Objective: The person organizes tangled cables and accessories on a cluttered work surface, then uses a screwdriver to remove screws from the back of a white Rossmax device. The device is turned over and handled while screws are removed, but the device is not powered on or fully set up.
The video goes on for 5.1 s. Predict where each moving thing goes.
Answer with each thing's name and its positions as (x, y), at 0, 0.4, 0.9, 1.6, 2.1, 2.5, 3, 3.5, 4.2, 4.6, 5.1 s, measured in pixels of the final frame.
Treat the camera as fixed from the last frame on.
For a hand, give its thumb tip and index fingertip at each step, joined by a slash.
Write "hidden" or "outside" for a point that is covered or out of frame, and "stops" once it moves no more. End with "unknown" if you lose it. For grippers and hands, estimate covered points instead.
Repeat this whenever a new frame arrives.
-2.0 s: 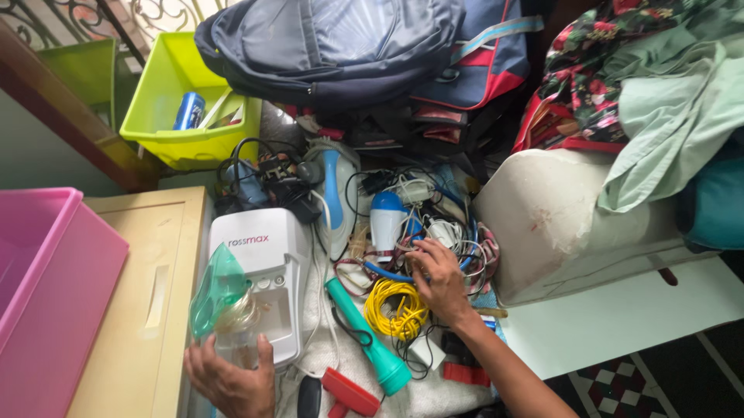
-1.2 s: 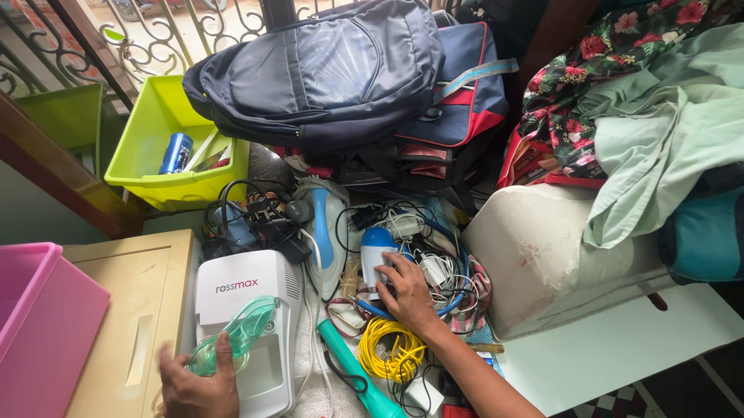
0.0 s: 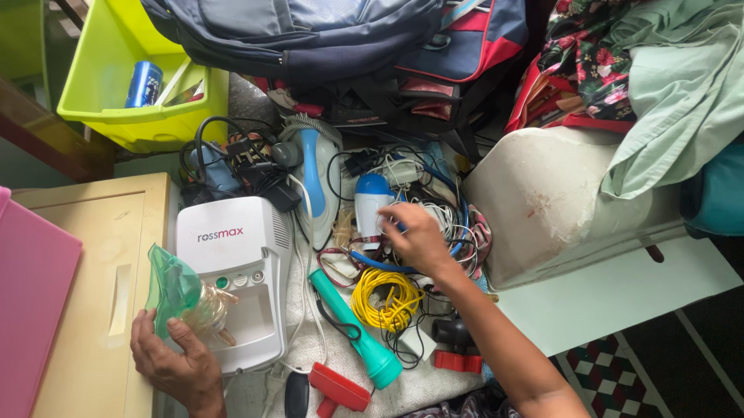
small yellowish translucent mask with white strap: (343, 229) (347, 222) (366, 261) (373, 255) (407, 192) (370, 223) (372, 224) (369, 235) (368, 236) (376, 237) (377, 232)
left hand: (174, 317)/(154, 312) (293, 297)/(283, 281) (372, 260)/(371, 248) (359, 246)/(357, 241) (367, 241)/(368, 230) (365, 232)/(362, 225) (368, 233)/(362, 227) (358, 221)/(355, 221) (363, 228)/(358, 222) (363, 238)/(362, 234) (361, 233)/(363, 226)
right hand: (383, 223)/(381, 213) (356, 218)/(349, 205) (381, 263)/(380, 244) (390, 242)/(383, 239) (425, 189)/(421, 191) (379, 229)/(379, 217) (379, 238)/(379, 219) (378, 236)/(374, 223) (377, 239)/(373, 226) (392, 234)/(380, 222) (398, 232)/(387, 219)

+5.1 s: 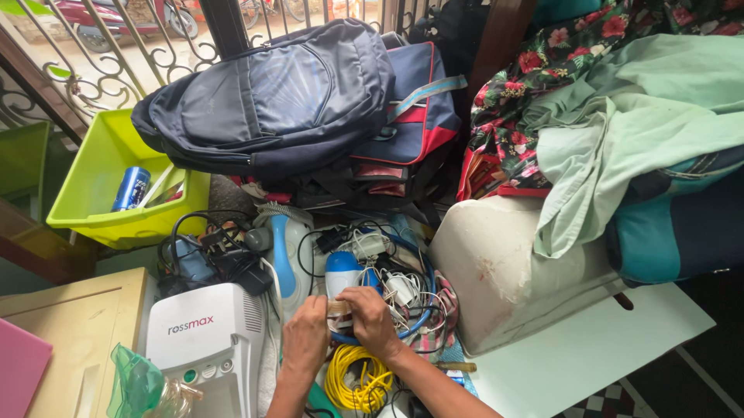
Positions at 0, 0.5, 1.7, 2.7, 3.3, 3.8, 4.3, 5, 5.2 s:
small yellowish translucent mask with white strap: (337, 309) (335, 306) (324, 321) (316, 345) (292, 288) (281, 273) (317, 312) (338, 322) (338, 316)
left hand: (323, 311)/(324, 303) (315, 302)/(325, 303) (305, 313)/(305, 304) (308, 345)/(317, 345) (290, 288)/(293, 282) (290, 271)/(286, 254) (304, 301)/(321, 302) (331, 321)/(340, 321) (340, 321)/(338, 334)
right hand: (356, 306)/(343, 295) (349, 295)/(346, 291) (360, 302)/(357, 294) (333, 340)/(319, 322) (309, 314)/(302, 298) (311, 308)/(309, 311) (329, 312)/(325, 302) (339, 317)/(337, 310) (341, 305)/(337, 305)

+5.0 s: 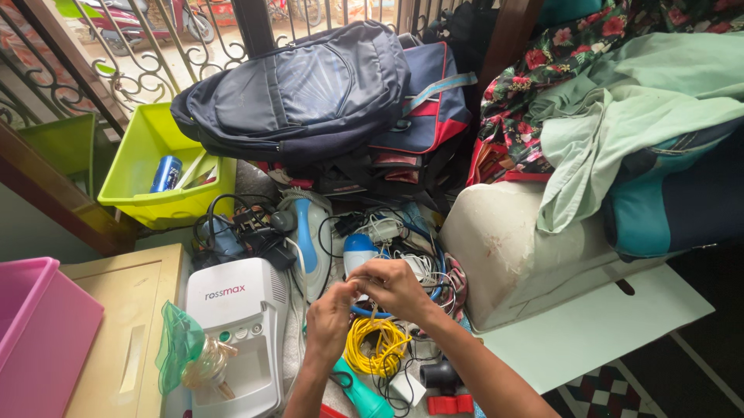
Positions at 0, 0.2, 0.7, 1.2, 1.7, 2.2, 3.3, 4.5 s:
small yellowish translucent mask with white strap: (352, 290) (352, 286) (329, 284) (320, 271) (313, 278) (302, 276) (329, 285) (313, 272)
left hand: (345, 289)/(354, 291) (354, 290)/(351, 303) (328, 279)/(337, 283) (313, 266)/(330, 268) (308, 269)/(318, 276) (302, 269)/(306, 266) (333, 288)/(343, 302) (311, 263)/(320, 276)
right hand: (353, 284)/(352, 278) (355, 276)/(351, 277) (343, 285)/(336, 273) (335, 294)/(331, 267) (323, 294)/(332, 292) (332, 298)/(329, 301) (328, 261)/(332, 257) (329, 285)/(332, 279)

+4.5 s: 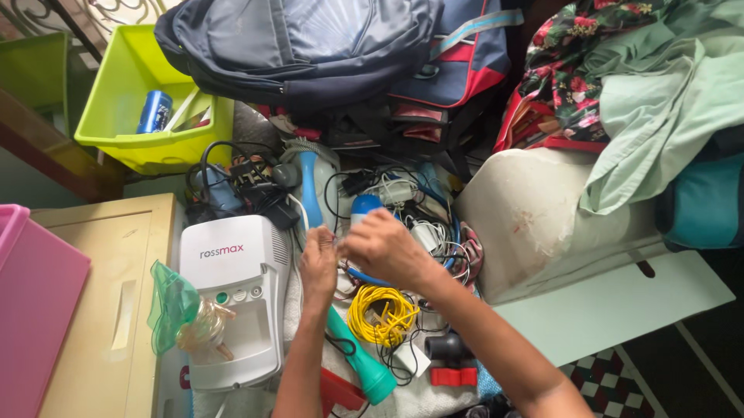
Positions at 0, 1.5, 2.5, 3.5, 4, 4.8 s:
small yellowish translucent mask with white strap: (325, 239) (307, 244) (344, 251) (335, 262) (348, 252) (289, 247)
left hand: (323, 229)/(332, 242) (314, 235)/(326, 254) (360, 263)/(363, 255) (316, 261)/(317, 242) (352, 249)/(356, 249) (299, 248)/(297, 235)
right hand: (344, 255)/(347, 248) (347, 263)/(355, 256) (346, 262)/(329, 244) (351, 256)/(347, 248) (358, 235)/(352, 224) (341, 286)/(335, 282)

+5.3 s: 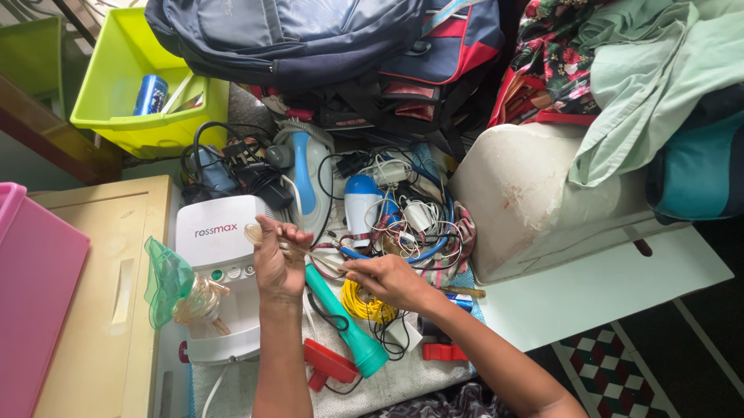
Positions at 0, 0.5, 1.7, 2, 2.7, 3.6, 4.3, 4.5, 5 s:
small yellowish translucent mask with white strap: (258, 235) (336, 233) (296, 231) (291, 235) (290, 237) (335, 238) (356, 230) (361, 228) (368, 231)
left hand: (257, 220)/(276, 232) (335, 227)/(353, 249) (305, 221)/(327, 221) (303, 221)/(319, 225) (296, 221)/(311, 232) (325, 237)/(358, 243) (372, 250)/(369, 216) (368, 238)/(352, 209) (364, 238)/(376, 242)
right hand: (350, 276)/(341, 265) (346, 226)/(350, 220) (340, 254)/(331, 237) (347, 255)/(342, 241) (358, 261)/(354, 251) (342, 242)/(341, 225) (357, 244)/(348, 229) (366, 222)/(362, 217) (370, 221)/(367, 214)

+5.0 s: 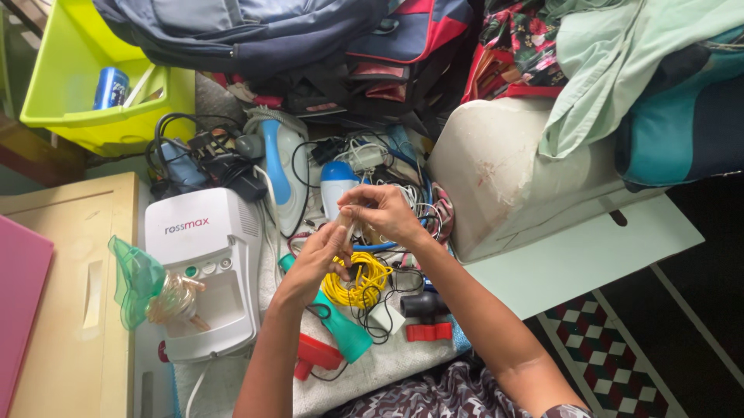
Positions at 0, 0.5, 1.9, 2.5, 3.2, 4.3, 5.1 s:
small yellowish translucent mask with white strap: (344, 221) (295, 205) (289, 218) (301, 208) (342, 235) (368, 256) (365, 265)
left hand: (339, 228)/(353, 232) (306, 216)/(313, 220) (294, 228)/(294, 235) (305, 218)/(311, 227) (342, 250)/(340, 258) (353, 254)/(366, 269) (352, 265)/(359, 271)
right hand: (345, 210)/(342, 204) (338, 238)/(333, 221) (370, 217)/(364, 207) (359, 243)/(369, 204) (385, 211)/(377, 193) (355, 207)/(340, 195) (350, 226)/(347, 224)

